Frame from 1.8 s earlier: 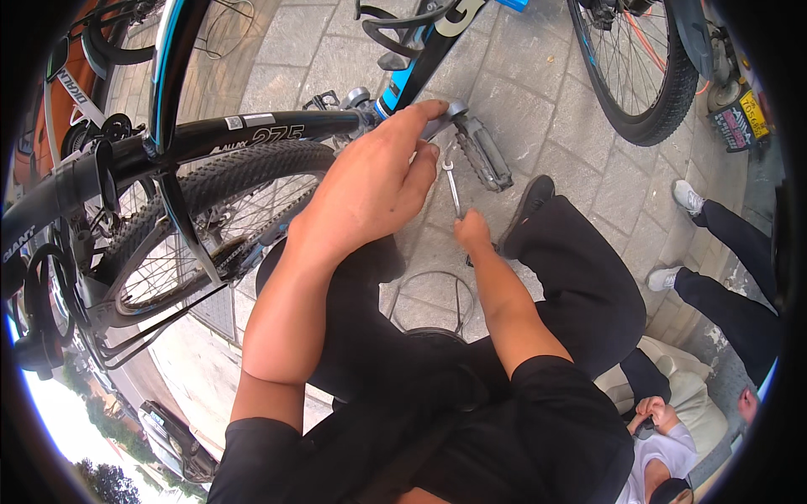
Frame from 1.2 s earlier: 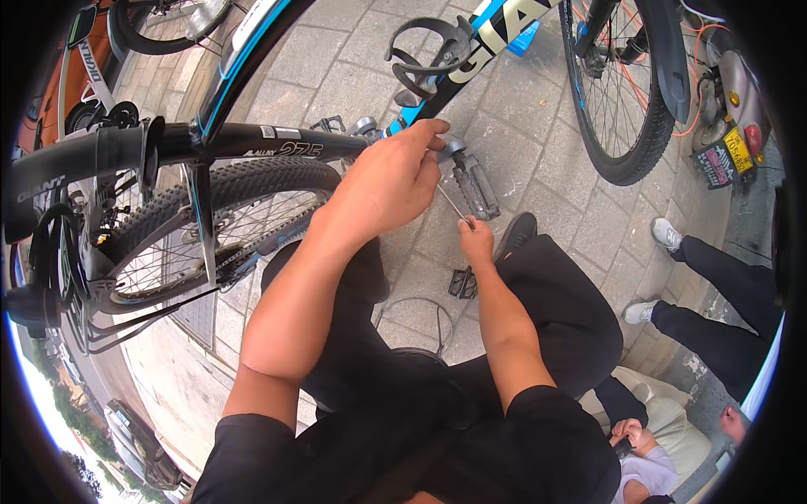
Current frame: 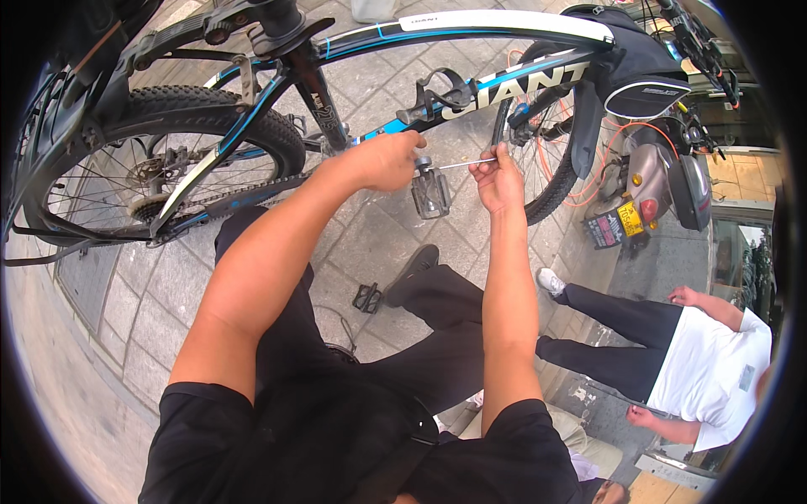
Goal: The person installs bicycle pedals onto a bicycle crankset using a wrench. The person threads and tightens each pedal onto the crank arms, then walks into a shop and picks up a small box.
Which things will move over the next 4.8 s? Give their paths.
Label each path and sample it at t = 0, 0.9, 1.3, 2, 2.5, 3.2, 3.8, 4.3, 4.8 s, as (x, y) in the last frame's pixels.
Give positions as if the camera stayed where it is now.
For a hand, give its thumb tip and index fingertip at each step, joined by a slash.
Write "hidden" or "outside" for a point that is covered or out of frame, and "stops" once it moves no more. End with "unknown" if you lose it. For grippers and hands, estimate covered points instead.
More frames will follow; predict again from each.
silver open-end wrench: (459, 164) (433, 203) (464, 153) (450, 182) (360, 194) (472, 180) (403, 214) (406, 232) (387, 279)
silver metal pedal: (430, 193) (429, 194) (427, 195) (431, 195) (429, 194) (425, 192) (406, 189) (472, 151) (472, 151)
left hand: (407, 159)/(418, 147) (404, 151)/(410, 152) (407, 145)/(412, 150) (403, 145)/(411, 151) (396, 145)/(404, 148) (401, 148)/(398, 155) (401, 151)/(398, 157) (408, 180)/(407, 163) (417, 172)/(417, 158)
right hand: (504, 145)/(494, 152) (436, 212)/(435, 202) (492, 148)/(490, 133) (470, 198)/(460, 193) (369, 204)/(379, 194) (496, 189)/(491, 182) (392, 238)/(396, 234) (406, 249)/(412, 241) (386, 296)/(387, 298)

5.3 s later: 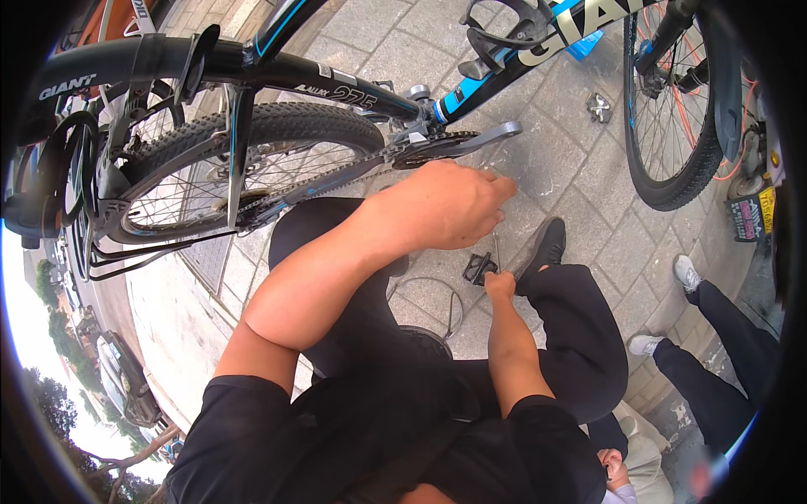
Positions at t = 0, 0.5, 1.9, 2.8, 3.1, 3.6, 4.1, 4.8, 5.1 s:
silver open-end wrench: (497, 256) hidden (571, 184) (561, 182) (558, 184) (565, 174) (566, 173) (560, 176) (560, 166)
black platform pedal: (479, 268) hidden (518, 173) (509, 171) (502, 171) (504, 171) (503, 169) (499, 168) (495, 165)
left hand: (494, 217)/(501, 191) (511, 271)/(519, 243) (505, 170)/(520, 181) (505, 152)/(507, 166) (503, 152)/(510, 166) (507, 148)/(511, 161) (505, 147)/(511, 161) stops
right hand: (491, 276)/(497, 278) (486, 272)/(492, 278) (552, 219)/(551, 235) (542, 209)/(542, 224) (540, 210)/(540, 225) (545, 207)/(543, 224) (544, 205)/(544, 223) (541, 206)/(539, 222) (539, 203)/(538, 219)

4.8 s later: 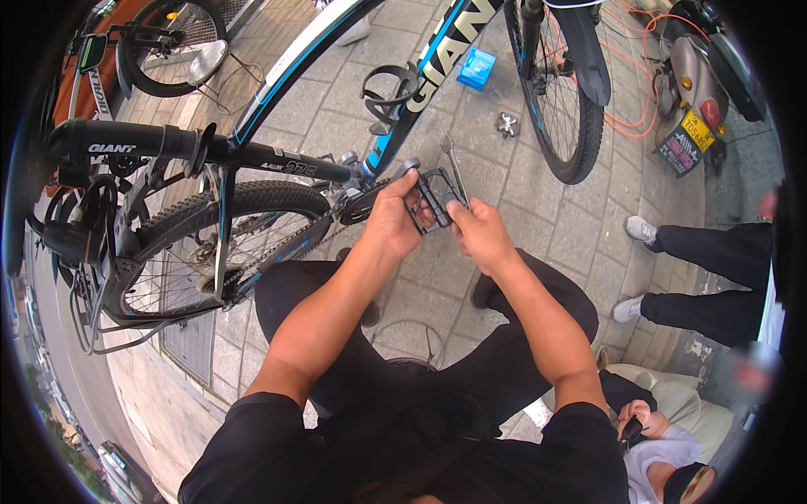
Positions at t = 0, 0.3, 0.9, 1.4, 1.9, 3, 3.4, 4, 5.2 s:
silver open-end wrench: (458, 176) (454, 169) (455, 171) (441, 178) hidden hidden (377, 207) (460, 161) (446, 171)
black platform pedal: (432, 200) (429, 199) (433, 200) (425, 214) (432, 216) (425, 199) (431, 210) (429, 207) (426, 218)
left hand: (409, 172)/(419, 181) (407, 173)/(417, 178) (408, 178)/(420, 177) (430, 203)/(435, 208) (438, 206)/(442, 211) (438, 206)/(450, 213) (438, 204)/(444, 215) (434, 198)/(441, 205) (378, 200)/(380, 184)
right hand: (451, 203)/(455, 216) (449, 202)/(454, 215) (461, 197)/(461, 207) (478, 194)/(478, 180) (387, 207)/(390, 198) (351, 235)/(353, 226) (334, 238)/(334, 223) (482, 126)/(479, 135) (488, 132)/(475, 144)

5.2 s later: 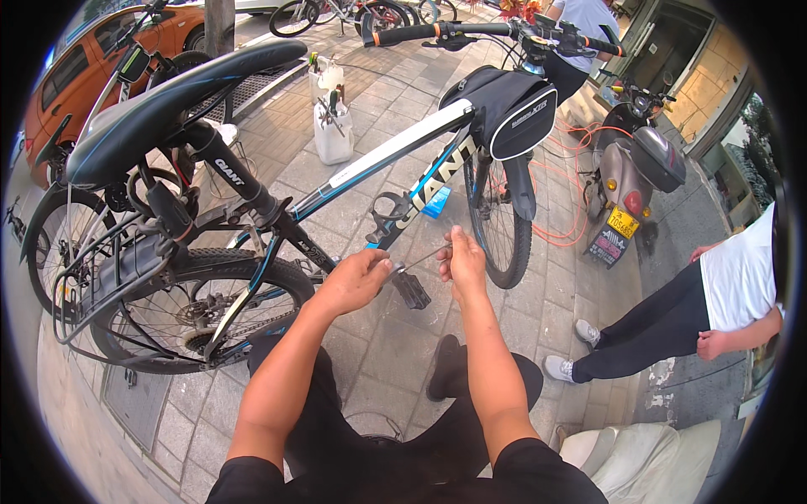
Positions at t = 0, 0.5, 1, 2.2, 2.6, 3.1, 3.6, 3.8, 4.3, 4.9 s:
silver open-end wrench: (426, 257) (385, 297) hidden (421, 244) (383, 300) (403, 291) (422, 281) (376, 295) (400, 280) (427, 262)
black platform pedal: (411, 290) (411, 290) (397, 306) (408, 288) (411, 292) stops
left hand: (390, 265)/(386, 260) (406, 246)/(401, 252) (392, 251)/(397, 274) (386, 252)/(387, 264) (390, 249)/(388, 260) (384, 251)/(390, 261) (390, 244)/(392, 255) (378, 245)/(384, 258) stops
right hand: (455, 231)/(446, 240) (386, 303)/(378, 305) (412, 254)/(405, 251) (453, 215)/(445, 218) (378, 314)/(372, 314) (389, 250)/(381, 246) (432, 278)/(426, 282) (366, 309)/(358, 314) (369, 261)/(370, 285) (448, 244)/(445, 250)

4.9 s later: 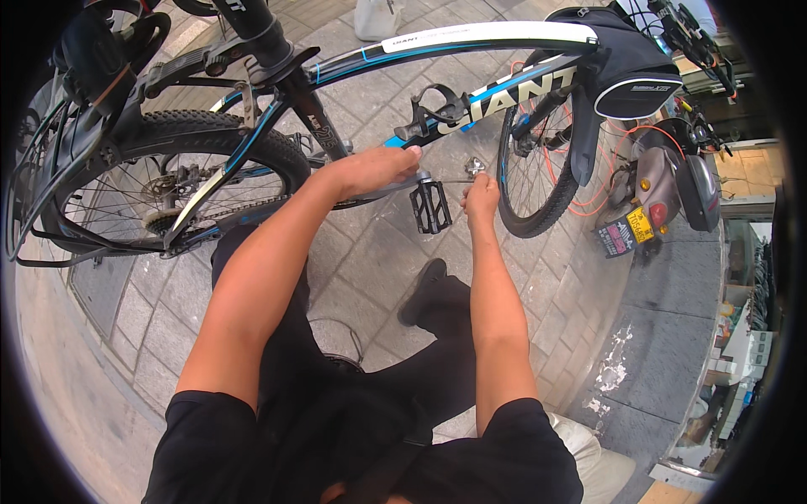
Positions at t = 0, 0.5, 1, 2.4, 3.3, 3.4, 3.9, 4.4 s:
silver open-end wrench: (453, 181) (449, 183) (371, 193) (374, 219) (350, 188) (349, 182) (358, 190) (369, 203)
black platform pedal: (430, 207) (426, 209) (354, 234) (359, 250) (329, 228) (328, 224) (333, 227) (328, 247)
grey bicycle crank arm: (388, 189) (402, 189) (363, 191) hidden (330, 175) (330, 168) (338, 176) (324, 213)
left hand: (420, 148)/(415, 167) (431, 163)/(413, 162) (358, 202)/(354, 200) (364, 218)/(370, 212) (335, 182)/(343, 194) (334, 176)/(342, 188) (341, 184)/(348, 199) (331, 235)/(336, 228)
right hand: (485, 171)/(478, 176) (476, 173)/(471, 179) (402, 179)/(427, 178) (393, 230)/(410, 213) (363, 194)/(393, 192) (361, 186)/(392, 183) (369, 198)/(392, 197) (389, 213)/(407, 208)

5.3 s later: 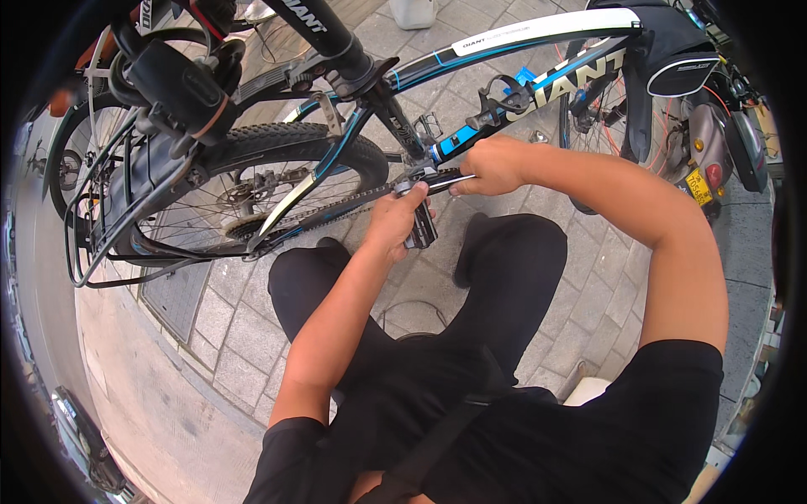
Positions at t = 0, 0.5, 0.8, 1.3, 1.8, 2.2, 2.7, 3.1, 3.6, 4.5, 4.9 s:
silver open-end wrench: (449, 181) (446, 172) (445, 194) (445, 180) (447, 176) (442, 201) (431, 205) (421, 203) (412, 211) (410, 199) (411, 196)
black platform pedal: (420, 223) (420, 214) (420, 233) (419, 217) (422, 208) (420, 238) (405, 244) (393, 243) (387, 249) (382, 238) (385, 237)
grey bicycle crank arm: (415, 180) (413, 169) (417, 188) (419, 172) (425, 164) (438, 196) (421, 199) (402, 199) (396, 206) (386, 197) (386, 193)
left hand: (423, 183)/(428, 196) (424, 179)/(427, 191) (425, 194)/(427, 207) (425, 179)/(428, 190) (427, 173)/(429, 186) (419, 201)/(432, 216) (406, 205)/(417, 217) (398, 211)/(400, 219) (394, 214)/(394, 221) (388, 202)/(389, 206) (391, 199)/(390, 205)
right hand: (460, 191)/(485, 183) (460, 181)/(480, 175) (460, 203)/(482, 193) (463, 177)/(481, 180) (468, 174)/(473, 177) (469, 209)/(472, 203) (466, 211)/(468, 205) (443, 208)/(451, 200) (439, 216)/(446, 206) (423, 206)/(407, 165) (427, 207)/(412, 160)

